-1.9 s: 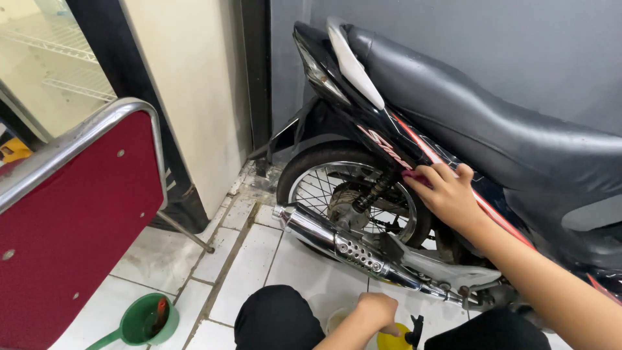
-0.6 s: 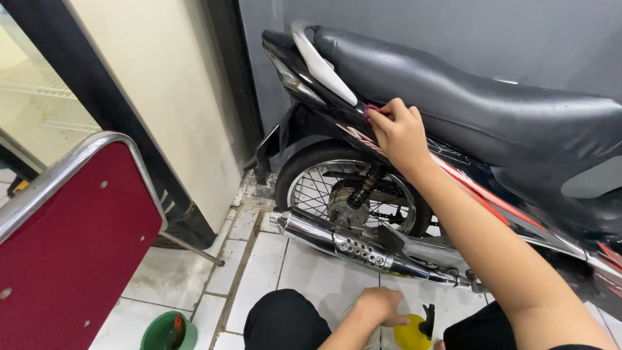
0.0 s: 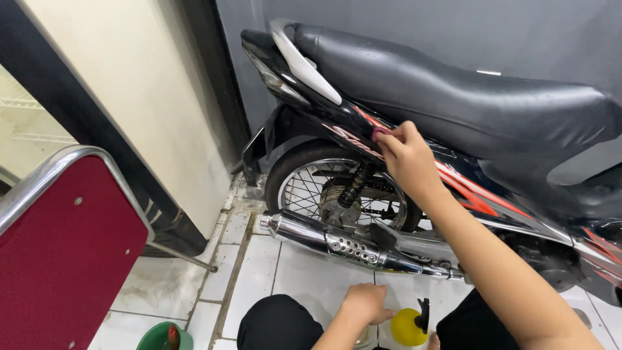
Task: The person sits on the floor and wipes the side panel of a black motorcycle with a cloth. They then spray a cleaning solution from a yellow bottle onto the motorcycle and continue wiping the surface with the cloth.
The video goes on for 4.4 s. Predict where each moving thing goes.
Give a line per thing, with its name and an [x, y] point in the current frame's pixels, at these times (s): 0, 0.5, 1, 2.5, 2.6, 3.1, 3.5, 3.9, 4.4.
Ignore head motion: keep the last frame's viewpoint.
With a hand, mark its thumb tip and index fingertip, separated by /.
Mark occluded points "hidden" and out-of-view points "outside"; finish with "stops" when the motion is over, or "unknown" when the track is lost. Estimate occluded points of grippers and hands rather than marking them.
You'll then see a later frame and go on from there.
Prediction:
small magenta cloth: [380, 133] [357, 111] [406, 150] [375, 134] [357, 122] [382, 144] [346, 125] [337, 118] [395, 141]
right hand: [379, 143]/[378, 135] [358, 117]/[355, 114] [407, 156]/[401, 152] [377, 140]/[377, 133] [361, 127]/[359, 120] [384, 150]/[382, 141] [353, 127]/[350, 120] [344, 122]/[341, 117] [399, 144]/[395, 137]

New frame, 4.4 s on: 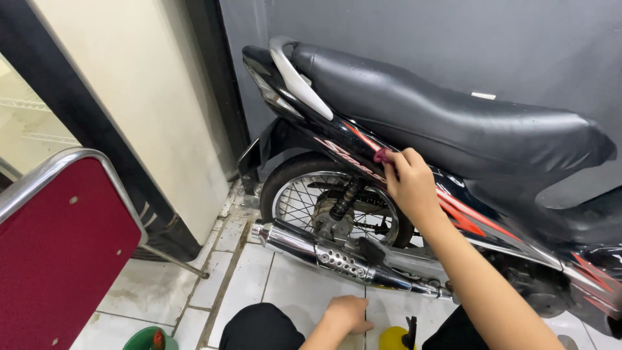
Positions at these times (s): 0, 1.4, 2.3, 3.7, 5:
small magenta cloth: [382, 157] [440, 177] [445, 183] [451, 185] [481, 213]
right hand: [386, 160]/[383, 153] [440, 183]/[442, 177] [435, 195]/[444, 180] [449, 189]/[451, 181] [481, 213]/[481, 208]

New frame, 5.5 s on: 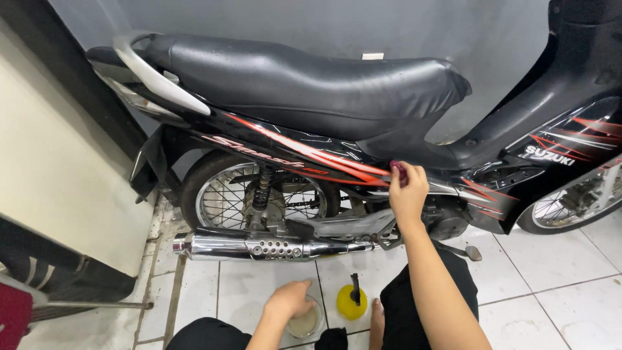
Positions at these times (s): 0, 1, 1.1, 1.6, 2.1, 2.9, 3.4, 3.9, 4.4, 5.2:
small magenta cloth: [398, 170] [409, 186] [409, 186] [407, 184] [379, 190] [354, 191] [344, 180] [337, 173] [321, 173] [306, 170]
right hand: [396, 170]/[395, 167] [404, 184]/[405, 185] [404, 182]/[404, 186] [398, 183]/[399, 188] [372, 190]/[372, 189] [352, 193]/[353, 192] [340, 183]/[343, 184] [332, 175]/[334, 177] [316, 173]/[317, 175] [300, 171]/[302, 171]

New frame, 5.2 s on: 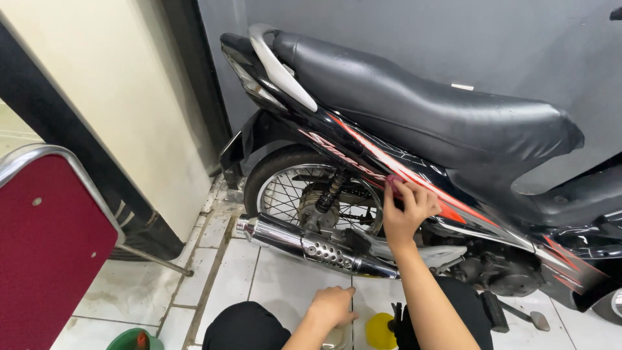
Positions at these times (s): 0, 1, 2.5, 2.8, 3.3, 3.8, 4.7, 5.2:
small magenta cloth: [393, 183] [371, 176] [417, 166] [398, 174] [364, 177] [352, 151] [335, 130] [326, 120]
right hand: [385, 182]/[388, 183] [374, 174]/[376, 172] [413, 168]/[415, 167] [390, 175]/[394, 178] [360, 170]/[363, 175] [349, 148]/[351, 152] [332, 129]/[332, 134] [321, 118]/[322, 124]

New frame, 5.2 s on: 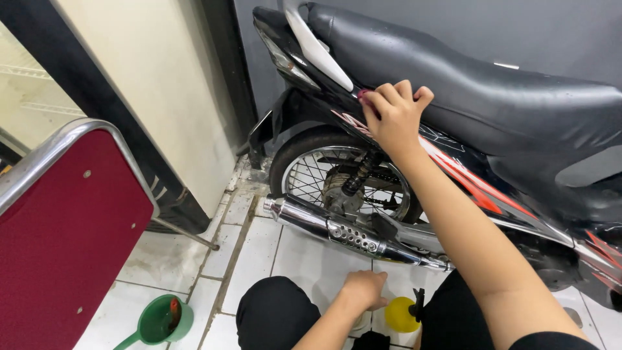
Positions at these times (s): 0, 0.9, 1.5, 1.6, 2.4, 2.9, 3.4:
small magenta cloth: [364, 97] [326, 89] [339, 107] [341, 110] [358, 133] [375, 144] [397, 164]
left hand: [388, 303]/[381, 281] [385, 304]/[375, 286] [381, 304]/[370, 285] [383, 304]/[372, 286] [381, 302]/[371, 287] [374, 298]/[365, 280] [376, 307]/[371, 278]
right hand: [359, 95]/[360, 102] [323, 89]/[327, 97] [342, 136]/[344, 140] [359, 134]/[362, 141] [359, 127]/[366, 132] [384, 140]/[387, 151] [405, 161]/[401, 164]

